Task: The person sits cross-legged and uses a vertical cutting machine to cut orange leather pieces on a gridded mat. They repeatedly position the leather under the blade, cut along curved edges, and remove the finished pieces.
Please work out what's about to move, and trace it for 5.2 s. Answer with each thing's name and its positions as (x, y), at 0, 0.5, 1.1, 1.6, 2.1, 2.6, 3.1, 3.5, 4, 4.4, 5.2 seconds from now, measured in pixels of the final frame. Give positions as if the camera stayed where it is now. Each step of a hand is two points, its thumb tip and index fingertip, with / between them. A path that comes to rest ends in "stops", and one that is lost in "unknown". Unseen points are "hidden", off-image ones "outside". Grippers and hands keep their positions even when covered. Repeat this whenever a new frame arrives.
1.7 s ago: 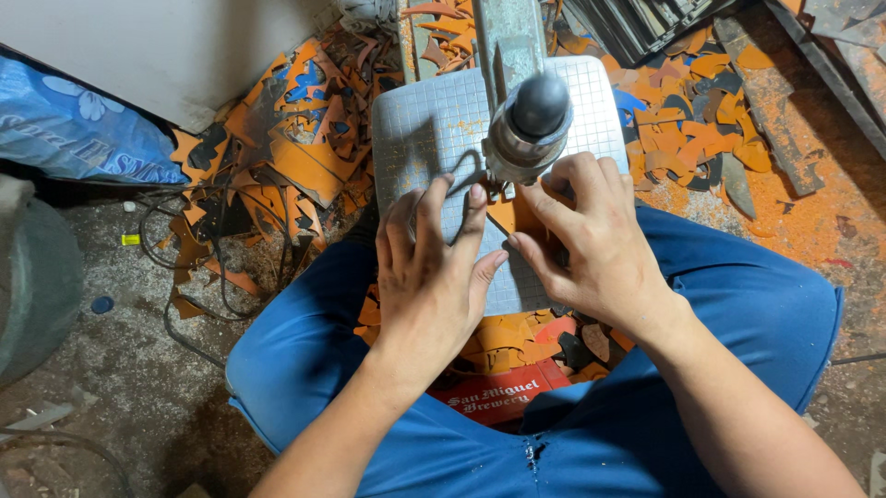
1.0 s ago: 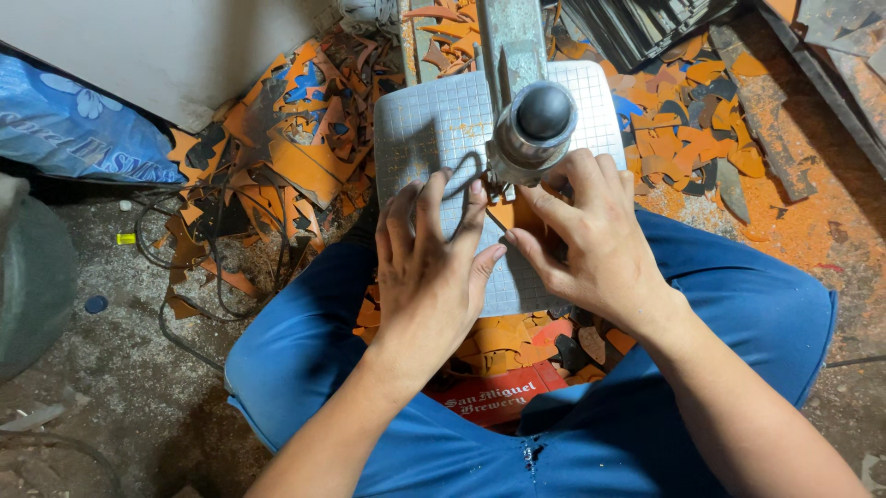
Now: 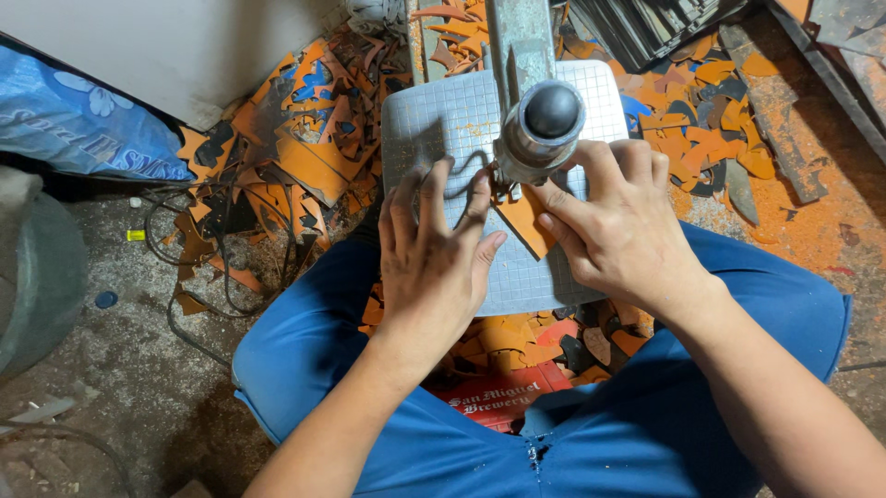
left hand: (501, 241)/(482, 181) (502, 238)/(481, 177) (489, 220)/(482, 166) (486, 216)/(484, 160) (485, 214)/(488, 161) (483, 212)/(488, 156) (485, 208)/(491, 153) (483, 203)/(490, 149) (484, 199)/(491, 143) (481, 197)/(491, 144) (478, 192)/(494, 141)
right hand: (543, 222)/(529, 186) (540, 215)/(537, 188) (540, 215)/(543, 195) (540, 212)/(546, 194) (541, 207)/(547, 192) (542, 202)/(546, 192) (541, 201)/(556, 197) (544, 200)/(556, 195) (547, 195)/(558, 191) stops

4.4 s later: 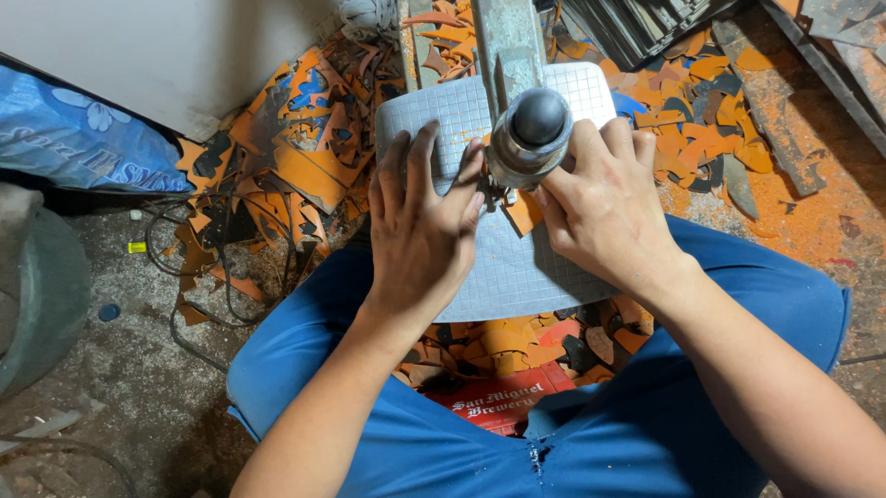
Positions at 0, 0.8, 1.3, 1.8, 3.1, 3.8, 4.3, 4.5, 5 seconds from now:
orange leather piece: (526, 209) (525, 208) (534, 202) (536, 199) (534, 198) (540, 195) (540, 196) (539, 196) (530, 200)
left hand: (471, 199)/(479, 145) (469, 194)/(482, 142) (470, 194)/(485, 138) (472, 183)/(489, 134) (466, 170)/(480, 135) (474, 157)/(493, 131) (465, 155)/(487, 139) (471, 152)/(494, 132) (471, 154)/(491, 142)
right hand: (541, 193)/(546, 182) (540, 194)/(550, 186) (531, 235)/(540, 181) (530, 226)/(543, 178) (521, 222)/(549, 180) (517, 220)/(546, 169) (515, 221)/(552, 171) (512, 218)/(550, 170) (535, 220)/(550, 178)

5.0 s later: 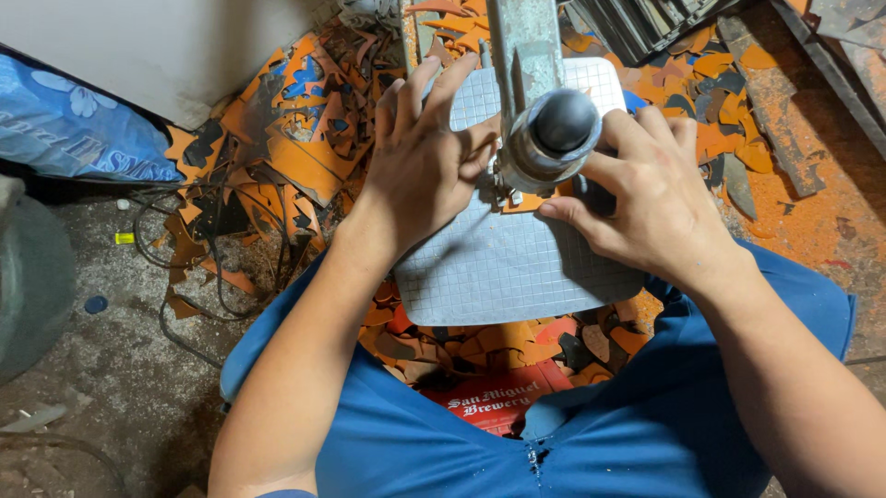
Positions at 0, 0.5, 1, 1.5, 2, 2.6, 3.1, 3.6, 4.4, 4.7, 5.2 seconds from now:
orange leather piece: (540, 198) (549, 192) (555, 189) (560, 188) (562, 186) (600, 103) (583, 193) (571, 248) (565, 256) (570, 273) (567, 271)
narrow orange leather offcut: hidden hidden hidden hidden hidden (484, 109) (460, 115) (401, 173) hidden hidden hidden
left hand: (479, 149)/(500, 137) (478, 150)/(491, 137) (488, 145)/(494, 136) (485, 143)/(492, 140) (483, 141)/(494, 135) (488, 122)/(498, 117) (429, 173)/(446, 129) (398, 204)/(371, 208) (487, 369)/(480, 365) (474, 344)/(479, 330) (438, 303)/(442, 294)
right hand: (545, 219)/(561, 176) (539, 215)/(565, 173) (538, 212)/(570, 173) (537, 211)/(574, 176) (536, 207)/(569, 172) (560, 178)/(597, 110) (556, 230)/(617, 192) (608, 272)/(618, 233) (615, 275)/(617, 245) (620, 291)/(621, 277) (562, 314)/(603, 273)

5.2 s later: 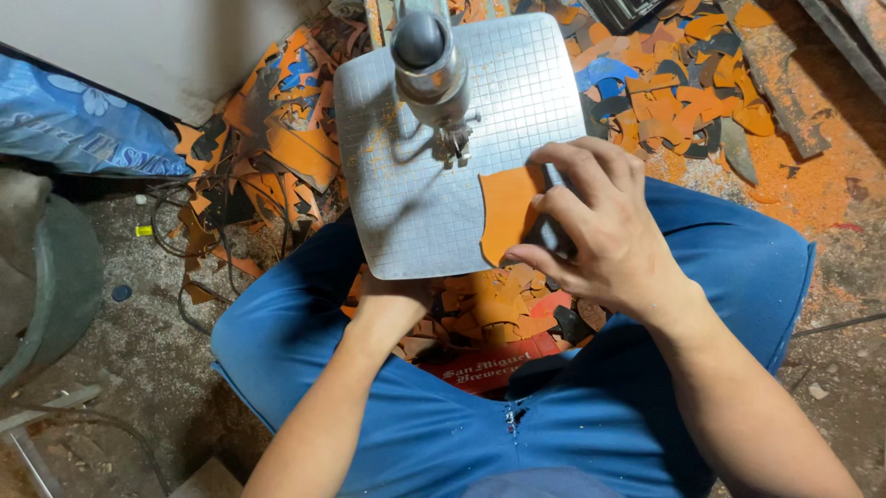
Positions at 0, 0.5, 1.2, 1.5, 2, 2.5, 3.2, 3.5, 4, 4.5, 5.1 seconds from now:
orange leather piece: (509, 210) (511, 258) (476, 224) (468, 213) (468, 207) (472, 191) (473, 187) stops
left hand: (422, 272)/(426, 264) (461, 296)/(462, 282) (432, 214)/(418, 198) (424, 204)/(410, 188) (436, 214)/(417, 186) (470, 232)/(431, 176) (474, 224)/(436, 172) (473, 223)/(436, 172) (473, 221)/(435, 168) (471, 219)/(436, 167) (466, 217)/(437, 167)
right hand: (510, 253)/(541, 208) (524, 262)/(517, 217) (506, 210)/(515, 204) (491, 257)/(495, 179) (493, 251)/(497, 181) (490, 232)/(494, 167) (491, 227)/(495, 163) (492, 226)/(497, 164) (489, 224)/(498, 161) (487, 223)/(497, 162) (479, 224)/(496, 165)

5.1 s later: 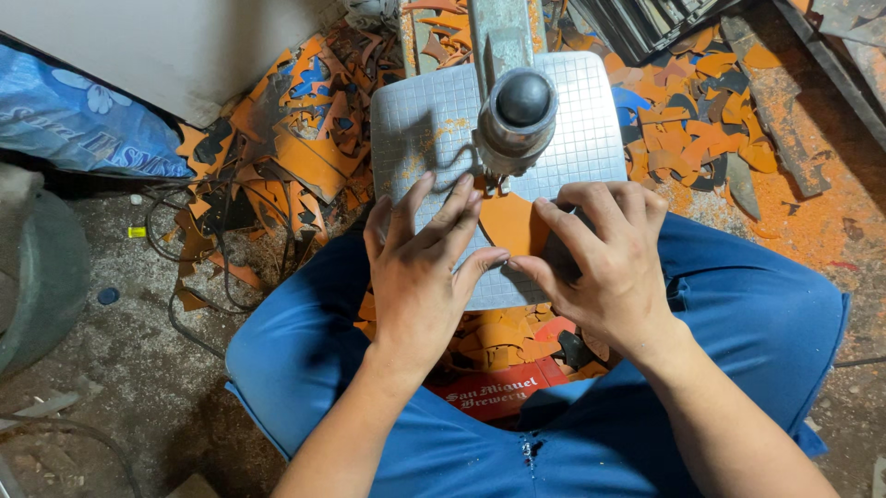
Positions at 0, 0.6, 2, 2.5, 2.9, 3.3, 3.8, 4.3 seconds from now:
orange leather piece: (509, 223) (508, 221) (506, 216) (507, 220) (506, 220) (502, 216) (498, 211) (494, 208)
left hand: (501, 255)/(475, 202) (497, 253)/(473, 199) (495, 241)/(473, 203) (496, 229)/(476, 198) (490, 225)/(479, 197) (488, 222)/(474, 186) (486, 216)/(476, 175) (484, 207)/(477, 169)
right hand: (514, 264)/(539, 206) (511, 261)/(537, 206) (502, 252)/(532, 208) (519, 270)/(530, 206) (544, 278)/(533, 220) (543, 271)/(528, 216) (533, 273)/(525, 213) (523, 273)/(520, 212)

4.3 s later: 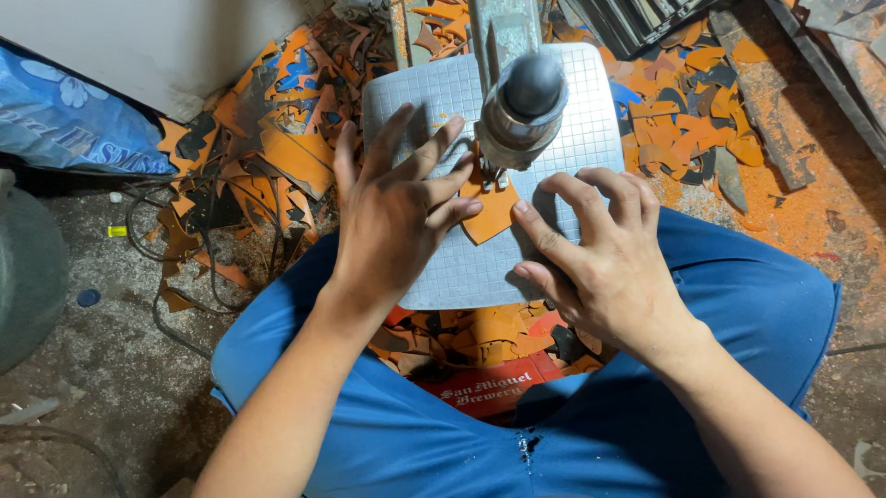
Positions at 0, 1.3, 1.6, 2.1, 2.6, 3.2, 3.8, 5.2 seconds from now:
orange leather piece: (489, 206) (486, 204) (487, 202) (491, 198) (485, 197) (483, 192) (482, 189) (478, 174)
left hand: (478, 205)/(471, 166) (500, 230)/(470, 180) (500, 225)/(472, 180) (497, 222)/(471, 177) (493, 221)/(468, 173) (496, 215)/(468, 167) (499, 214)/(470, 159) (486, 205)/(471, 154)
right hand: (518, 272)/(515, 211) (520, 270)/(513, 208) (525, 264)/(517, 204) (552, 209)/(541, 159) (544, 194)/(552, 184) (545, 193)/(555, 188) stops

